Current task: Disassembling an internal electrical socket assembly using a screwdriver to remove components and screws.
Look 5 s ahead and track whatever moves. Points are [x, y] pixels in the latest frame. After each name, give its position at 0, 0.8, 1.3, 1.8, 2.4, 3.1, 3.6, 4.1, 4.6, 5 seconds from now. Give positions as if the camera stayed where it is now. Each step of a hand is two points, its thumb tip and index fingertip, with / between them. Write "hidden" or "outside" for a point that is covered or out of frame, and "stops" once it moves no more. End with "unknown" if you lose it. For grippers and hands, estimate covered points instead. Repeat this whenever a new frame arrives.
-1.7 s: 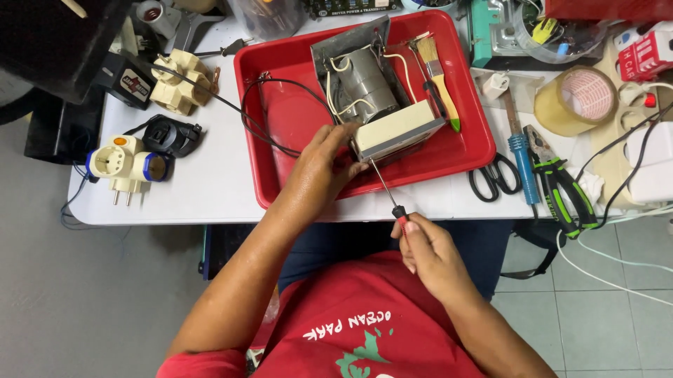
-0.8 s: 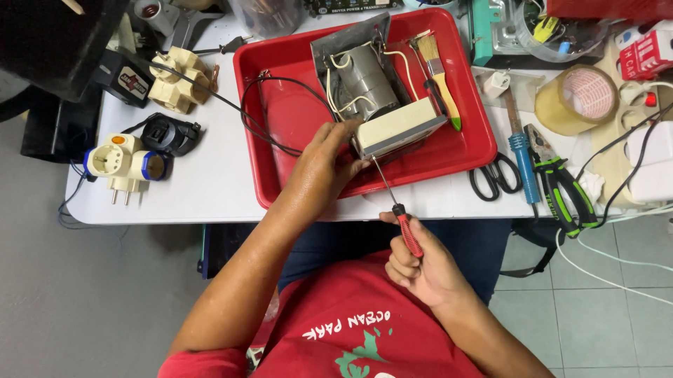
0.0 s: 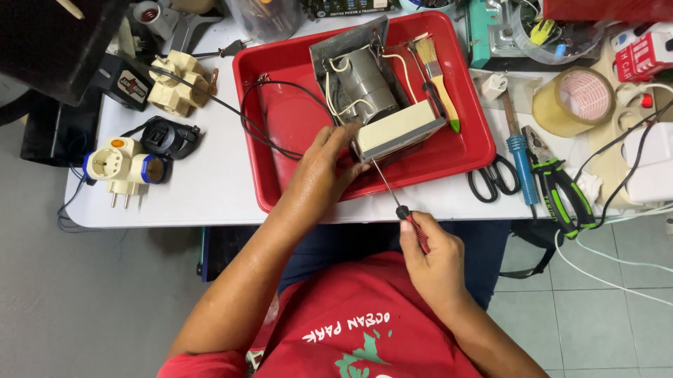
right hand: [407, 225]/[402, 219] [395, 225]/[407, 219] [412, 219]/[381, 215] [395, 225]/[408, 215] [407, 222]/[384, 222] [414, 230]/[393, 227] [417, 222]/[390, 232] [394, 229]/[405, 222] [410, 225]/[382, 223] [418, 218]/[393, 233]

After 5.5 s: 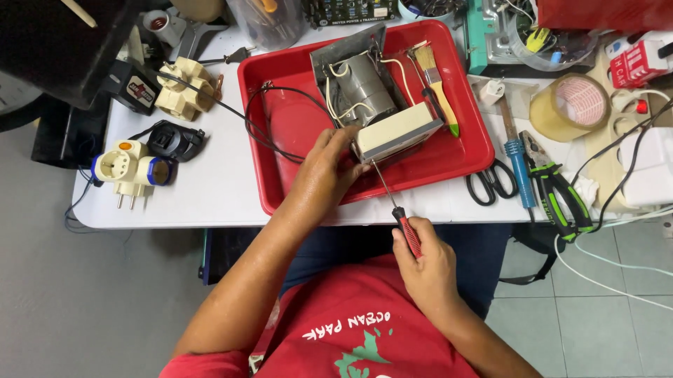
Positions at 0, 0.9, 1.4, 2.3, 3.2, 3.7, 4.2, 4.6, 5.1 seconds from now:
left hand: [366, 168]/[359, 130] [365, 167]/[359, 130] [366, 168]/[358, 131] [369, 168]/[359, 128] [366, 166]/[357, 128] [366, 163]/[372, 157] stops
right hand: [395, 236]/[404, 229] [420, 225]/[388, 237] [395, 235]/[407, 221] [398, 236]/[399, 235] [399, 228]/[399, 236] [397, 232]/[389, 236] [401, 236]/[391, 231] [413, 232]/[386, 230] [413, 232]/[387, 229]

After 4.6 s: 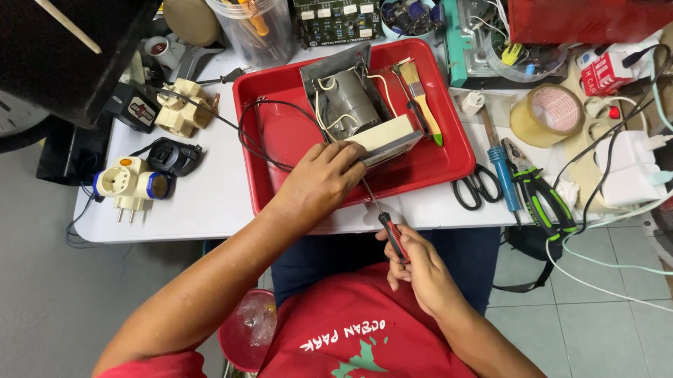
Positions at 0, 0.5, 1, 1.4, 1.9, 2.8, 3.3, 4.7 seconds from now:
red and black screwdriver: [384, 217] [384, 217] [385, 217] [390, 225] [417, 224] [441, 221] [452, 219] [464, 215]
left hand: [357, 172]/[359, 168] [360, 172]/[362, 169] [359, 175]/[363, 167] [359, 174]/[361, 167] [345, 160]/[332, 158] [271, 180]/[271, 181] [260, 195]/[272, 201] [350, 180]/[340, 136]
right hand: [403, 239]/[377, 238] [403, 239]/[377, 237] [403, 235]/[377, 231] [393, 245]/[394, 243] [416, 246]/[417, 242] [444, 242]/[438, 239] [452, 240]/[448, 236] [464, 236]/[458, 232]

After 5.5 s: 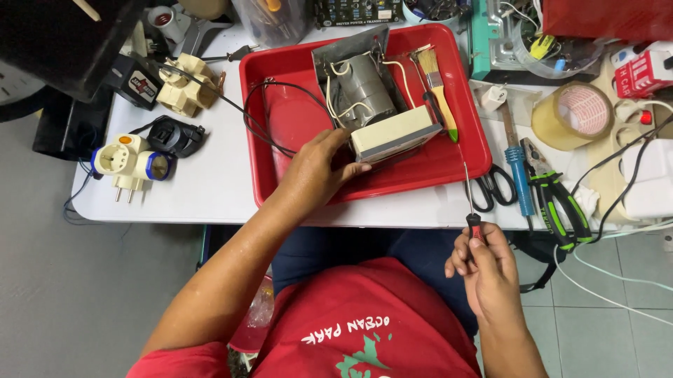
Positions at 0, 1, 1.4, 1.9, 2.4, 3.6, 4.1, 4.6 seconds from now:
red and black screwdriver: [472, 217] [467, 219] [464, 221] [461, 221] [452, 224] [401, 263] [404, 255] [400, 254]
grey metal transformer assembly with cream socket: [374, 97] [383, 114] [388, 130] stops
left hand: [369, 167]/[357, 131] [368, 161]/[361, 140] [381, 187]/[361, 176] [381, 195]/[367, 164] [382, 201]/[362, 169] [381, 207]/[362, 164] stops
right hand: [472, 238]/[466, 234] [466, 240]/[460, 236] [464, 242]/[457, 238] [461, 243]/[454, 239] [452, 246]/[448, 242] [410, 281]/[399, 287] [418, 279]/[395, 270] [414, 278]/[390, 271]

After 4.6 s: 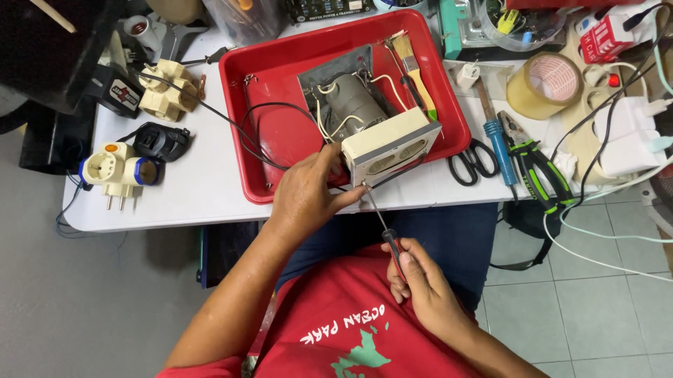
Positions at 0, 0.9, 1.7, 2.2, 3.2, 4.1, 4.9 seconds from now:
red and black screwdriver: [389, 234] [390, 234] [400, 232] [403, 231] [401, 230] [400, 231] [399, 226]
right hand: [404, 255]/[382, 252] [408, 253]/[382, 255] [419, 240]/[393, 258] [408, 253]/[410, 252] [421, 246]/[398, 250] [407, 249]/[416, 241] [421, 253]/[401, 240]

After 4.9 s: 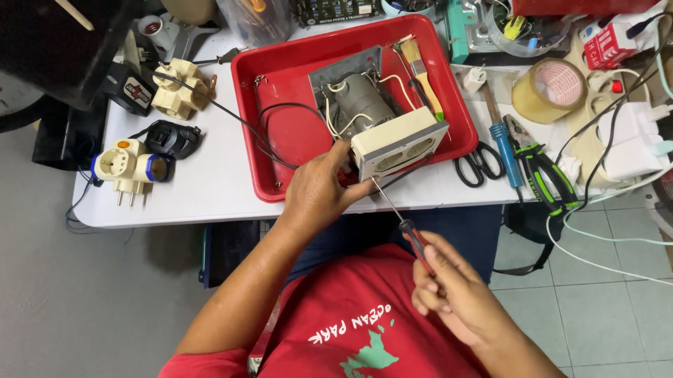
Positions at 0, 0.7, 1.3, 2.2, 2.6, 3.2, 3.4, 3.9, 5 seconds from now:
left hand: [371, 183]/[352, 156] [375, 185]/[353, 164] [376, 184]/[353, 159] [376, 185]/[351, 160] [375, 183]/[352, 158] [375, 183]/[353, 156] [372, 182]/[354, 152] [371, 181]/[353, 152] [373, 184]/[345, 129]
right hand: [428, 252]/[408, 240] [422, 261]/[424, 257] [438, 247]/[410, 248] [425, 250]/[433, 241] [434, 247]/[416, 247] [426, 247]/[409, 254] [412, 250]/[419, 244] [402, 254]/[408, 256] [405, 251]/[395, 257]

